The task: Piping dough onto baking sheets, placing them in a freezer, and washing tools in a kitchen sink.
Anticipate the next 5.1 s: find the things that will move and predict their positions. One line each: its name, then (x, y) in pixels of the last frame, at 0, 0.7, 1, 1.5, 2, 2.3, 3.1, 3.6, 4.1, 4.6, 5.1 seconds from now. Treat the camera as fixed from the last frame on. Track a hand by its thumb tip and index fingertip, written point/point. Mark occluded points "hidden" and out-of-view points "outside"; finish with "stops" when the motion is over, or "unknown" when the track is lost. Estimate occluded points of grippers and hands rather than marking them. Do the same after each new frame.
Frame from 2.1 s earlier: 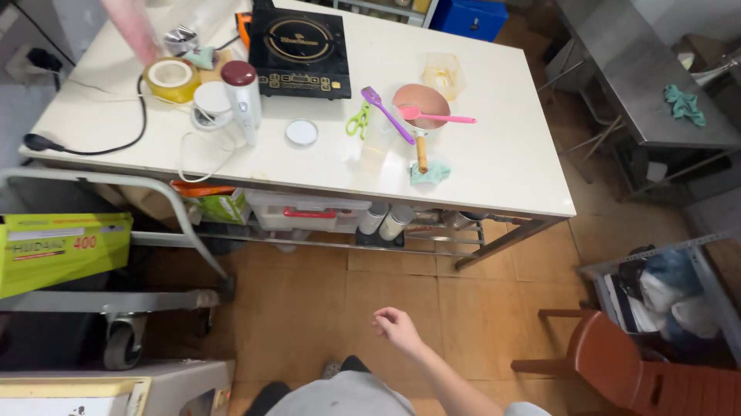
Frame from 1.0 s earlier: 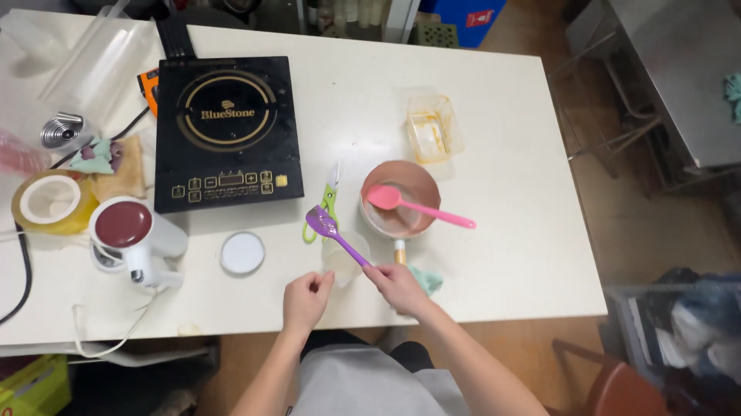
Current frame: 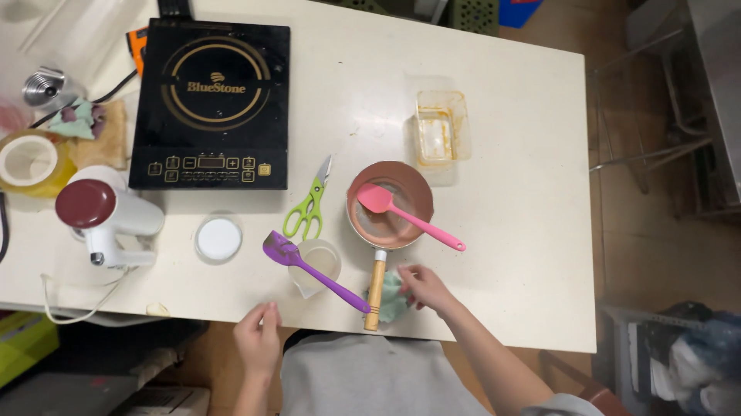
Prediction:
pink saucepan with wooden handle: (389, 206) (493, 223) (556, 246) (558, 251) (659, 246) (688, 249) (529, 217) (518, 215) (528, 182) (543, 186) (584, 230)
pink silicone spatula: (406, 215) (511, 231) (573, 251) (575, 255) (671, 252) (710, 256) (547, 212) (535, 215) (546, 181) (562, 191) (604, 234)
green-handled scissors: (310, 203) (310, 203) (310, 203) (310, 203) (310, 203) (310, 203) (310, 203) (285, 164) (474, 192) (536, 204) (542, 247)
dirty clear plastic container: (441, 129) (441, 129) (441, 129) (477, 168) (619, 232) (574, 210) (481, 222) stops
left hand: (272, 304)/(276, 322) (402, 279)/(396, 284) (428, 142)/(411, 134) (450, 189)/(445, 184) (575, 261)/(567, 242) (548, 248)/(537, 227) (370, 220)/(369, 224) (303, 176)/(278, 181) (484, 202)/(463, 198) (545, 210)/(533, 201) (456, 246)/(452, 250)
right hand: (400, 269)/(402, 278) (472, 304)/(480, 314) (539, 328)/(543, 334) (550, 334)/(553, 337) (628, 328)/(634, 338) (661, 333)/(666, 341) (551, 288)/(552, 285) (529, 286)/(533, 285) (539, 252)/(546, 258) (544, 257)/(547, 260) (577, 310)/(582, 311)

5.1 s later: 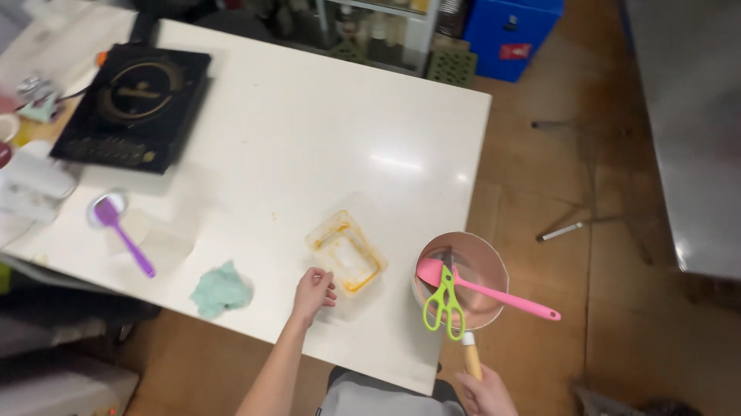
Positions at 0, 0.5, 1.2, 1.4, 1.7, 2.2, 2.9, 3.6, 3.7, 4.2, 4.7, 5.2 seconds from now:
pink saucepan with wooden handle: (461, 282) outside hidden hidden hidden outside outside outside stops
pink silicone spatula: (483, 290) outside hidden hidden hidden outside outside outside stops
green-handled scissors: (445, 298) (629, 333) outside outside outside outside outside outside outside outside stops
dirty clear plastic container: (346, 254) (446, 270) (732, 241) outside outside outside outside outside stops
left hand: (330, 274)/(329, 278) (407, 285)/(410, 293) (656, 239)/(652, 247) outside outside outside outside outside outside outside outside outside
right hand: (458, 374)/(466, 378) (544, 406)/(548, 406) outside outside outside outside outside outside outside outside outside outside

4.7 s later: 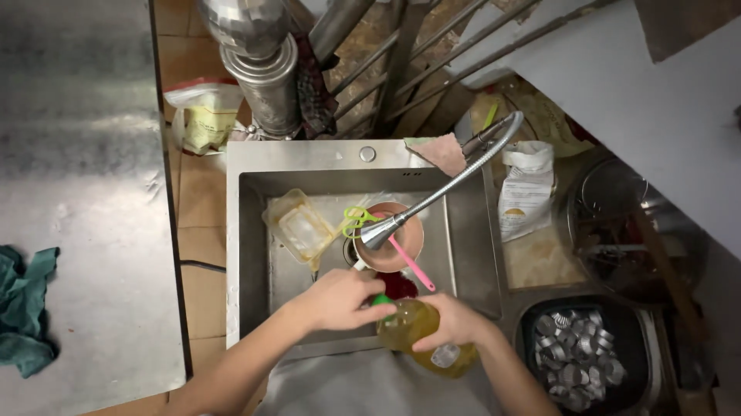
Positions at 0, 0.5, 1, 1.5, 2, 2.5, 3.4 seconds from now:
green-handled scissors: (360, 220) (360, 220) (362, 234) (370, 261) (366, 275) (374, 286) (374, 286)
yellow dish soap bottle with green cap: (426, 335) (454, 371) (465, 386) (462, 330) (466, 327) (513, 307) (549, 211)
left hand: (391, 313)/(370, 302) (406, 351)/(382, 331) (339, 240)/(338, 228) (356, 278)/(349, 257) (367, 275)/(361, 254) (339, 294)/(338, 275) (332, 289)/(325, 277)
right hand: (417, 348)/(404, 316) (444, 379)/(431, 356) (459, 383)/(451, 355) (453, 310)/(446, 303) (459, 295)/(449, 297) (505, 317)/(515, 292) (605, 179)/(645, 163)

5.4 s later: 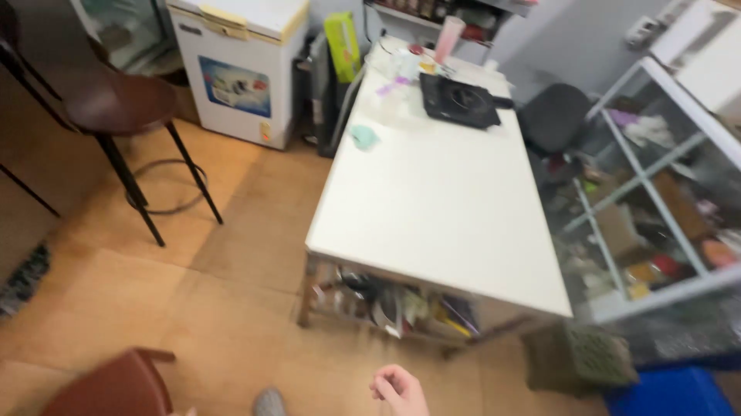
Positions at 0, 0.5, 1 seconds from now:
right hand: (379, 384)/(378, 383) (329, 196)/(329, 196) (322, 127)/(322, 128)

